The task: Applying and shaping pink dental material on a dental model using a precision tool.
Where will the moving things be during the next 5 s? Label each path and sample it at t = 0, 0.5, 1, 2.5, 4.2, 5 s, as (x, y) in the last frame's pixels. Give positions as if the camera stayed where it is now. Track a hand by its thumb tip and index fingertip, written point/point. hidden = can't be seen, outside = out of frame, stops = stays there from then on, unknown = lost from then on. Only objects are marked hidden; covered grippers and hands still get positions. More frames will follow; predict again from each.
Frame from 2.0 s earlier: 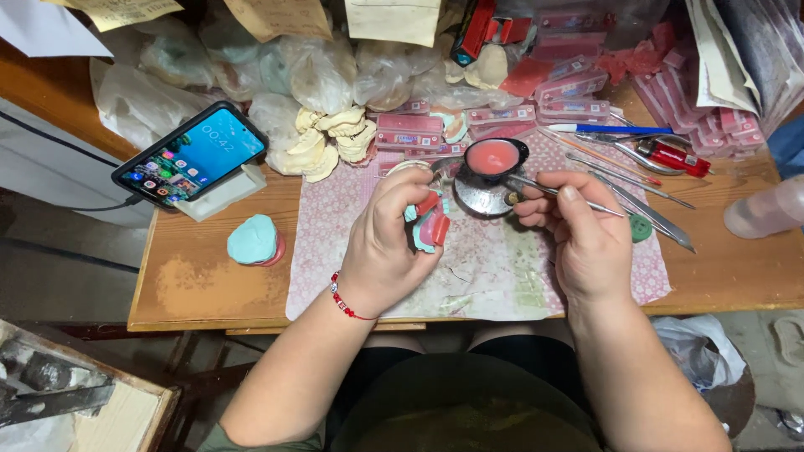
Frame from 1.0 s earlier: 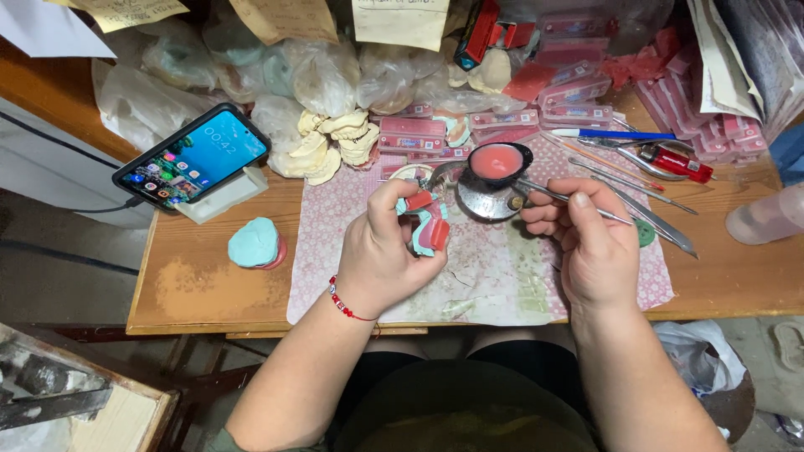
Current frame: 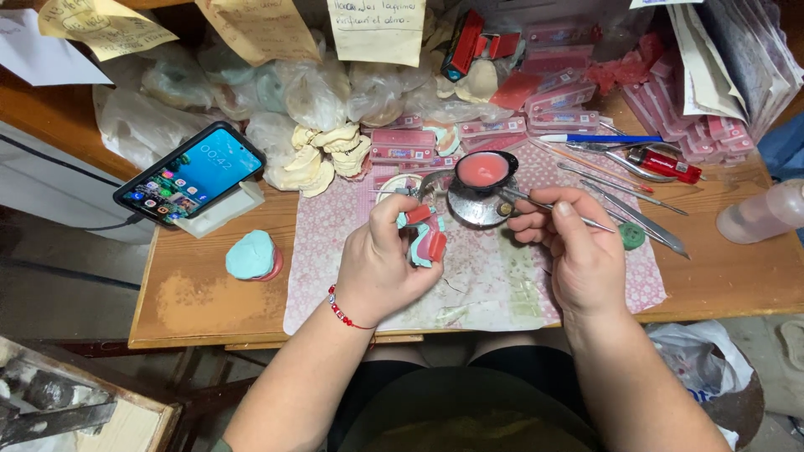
metal wax spatula: (554, 210) (553, 209) (552, 209) (551, 210) (551, 210) (517, 260)
right hand: (559, 205)/(537, 194) (559, 205)/(537, 194) (556, 206)/(536, 194) (555, 206)/(535, 194) (557, 207)/(537, 194) (530, 270)/(502, 258)

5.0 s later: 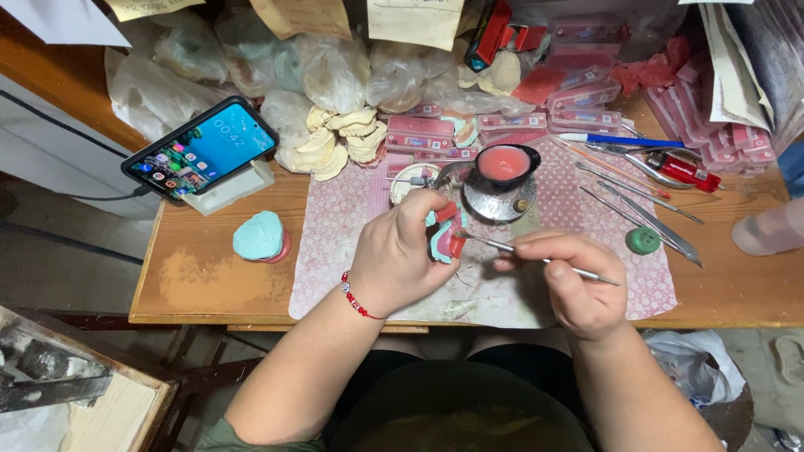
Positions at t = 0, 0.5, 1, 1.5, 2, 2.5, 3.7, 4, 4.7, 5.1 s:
metal wax spatula: (538, 257) (534, 254) (532, 257) (532, 261) (531, 260) (533, 266) (534, 260) (531, 272) stops
right hand: (551, 268)/(521, 254) (540, 264)/(511, 255) (536, 268)/(507, 258) (540, 271)/(513, 260) (543, 272)/(514, 261) (538, 277)/(511, 267) (543, 275)/(516, 262) (539, 283)/(512, 270) (528, 283)/(503, 267) (537, 282)/(510, 267)

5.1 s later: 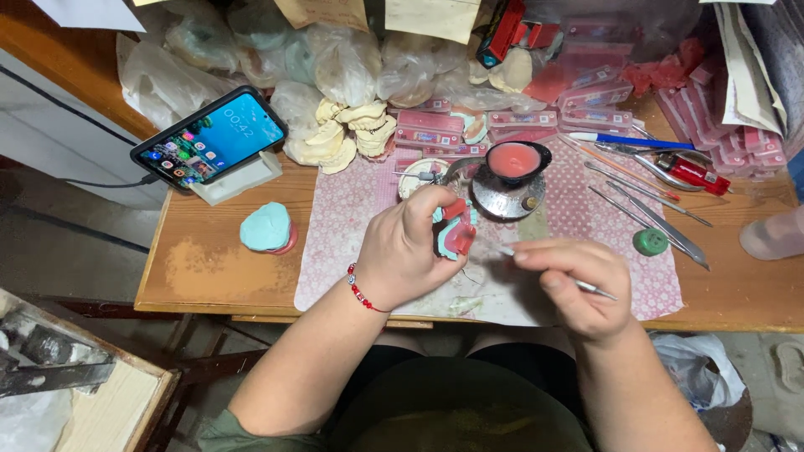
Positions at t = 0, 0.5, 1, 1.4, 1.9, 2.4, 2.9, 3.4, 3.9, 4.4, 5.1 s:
metal wax spatula: (540, 266) (544, 265) (538, 270) (528, 269) (532, 273) (537, 275) (535, 273) (523, 269) (524, 266) (537, 275) (586, 220)
right hand: (545, 277)/(518, 262) (551, 275)/(524, 260) (539, 277)/(515, 264) (533, 278)/(508, 263) (536, 282)/(509, 267) (543, 281)/(517, 266) (542, 281)/(515, 266) (527, 280)/(504, 263) (528, 280)/(504, 260) (543, 285)/(517, 268) (603, 235)/(577, 216)

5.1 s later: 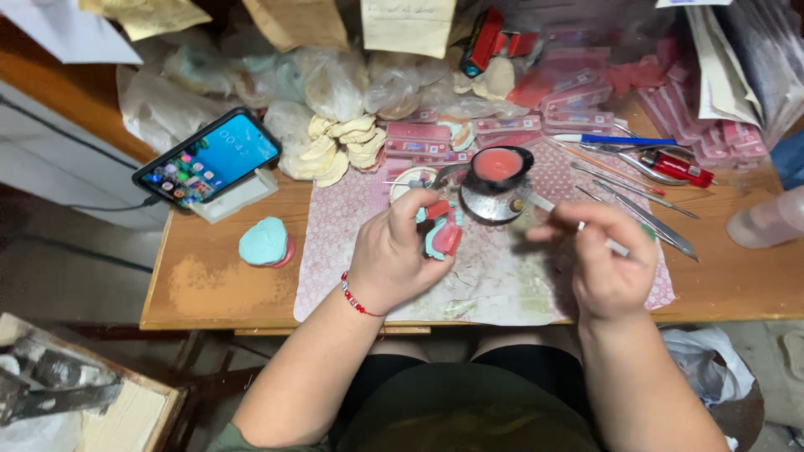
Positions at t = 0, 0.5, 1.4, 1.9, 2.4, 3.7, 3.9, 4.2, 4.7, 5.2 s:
teal dental model with pink wax rims: (440, 230) (438, 223) (426, 218) (424, 219) (448, 248) (474, 271) (478, 269) (466, 258) (434, 238) (431, 230)
metal wax spatula: (565, 217) (581, 205) (609, 224) (594, 227) (577, 235) (554, 238) (564, 237) (544, 242) (550, 260) (558, 214)
left hand: (448, 246)/(431, 199) (442, 243)/(423, 182) (447, 247)/(409, 156) (449, 252)/(410, 156) (461, 285)/(464, 192) (456, 305)/(469, 228) (458, 296)/(476, 236) (461, 298)/(464, 206) (439, 268)/(428, 205) (432, 248)/(429, 197)
right hand: (582, 231)/(558, 214) (581, 209)/(573, 197) (622, 232)/(616, 219) (605, 237)/(597, 218) (557, 275)/(549, 254) (492, 291)/(529, 271) (492, 289)/(535, 271) (474, 283)/(517, 268) (524, 273)/(516, 252) (551, 206)/(538, 198)

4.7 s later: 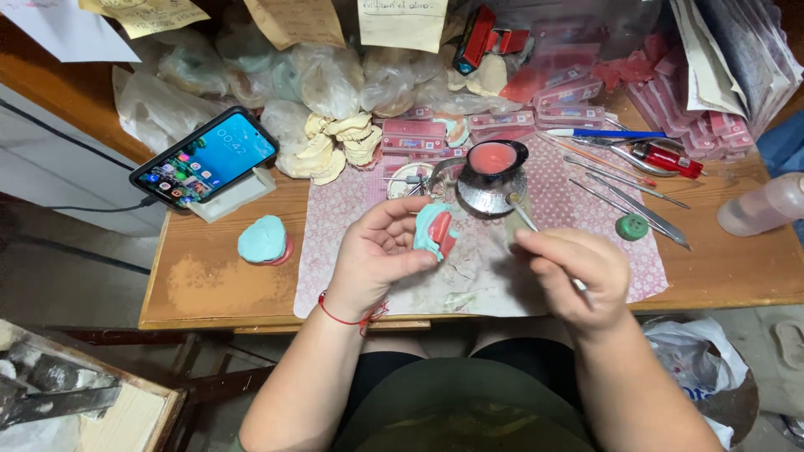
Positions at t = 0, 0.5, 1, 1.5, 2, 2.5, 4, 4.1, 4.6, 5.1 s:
metal wax spatula: (549, 249) (555, 205) (552, 205) (548, 206) (550, 207) (549, 208) (547, 207) (547, 208) (513, 255) (495, 260)
left hand: (440, 260)/(428, 199) (433, 240)/(429, 190) stops
right hand: (523, 263)/(516, 242) (549, 197)/(535, 190) (547, 201)/(536, 186) (549, 204)/(533, 192) (549, 206)/(534, 193) (549, 206)/(534, 192) (545, 207)/(533, 195) (544, 208)/(532, 195) (518, 268)/(496, 252) (499, 274)/(476, 257)

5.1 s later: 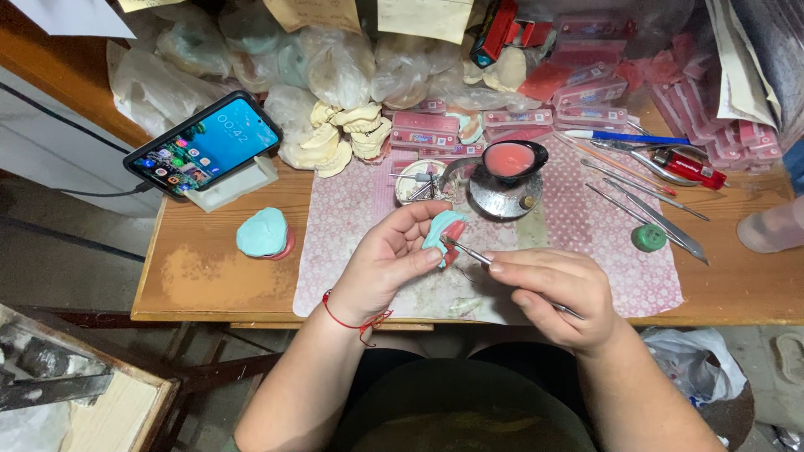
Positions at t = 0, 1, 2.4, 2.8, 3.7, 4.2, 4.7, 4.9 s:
metal wax spatula: (513, 276) (527, 267) (522, 273) (524, 270) (523, 279) (527, 284) (531, 283) (539, 277)
left hand: (445, 254)/(450, 204) (443, 255)/(448, 205) (446, 256)/(452, 204) (447, 257)/(452, 205) (450, 264)/(459, 214) stops
right hand: (517, 292)/(491, 271) (533, 282)/(509, 262) (528, 286)/(504, 267) (525, 286)/(501, 269) (530, 291)/(502, 276) (531, 294)/(503, 278) (537, 297)/(509, 279) (545, 290)/(517, 273)

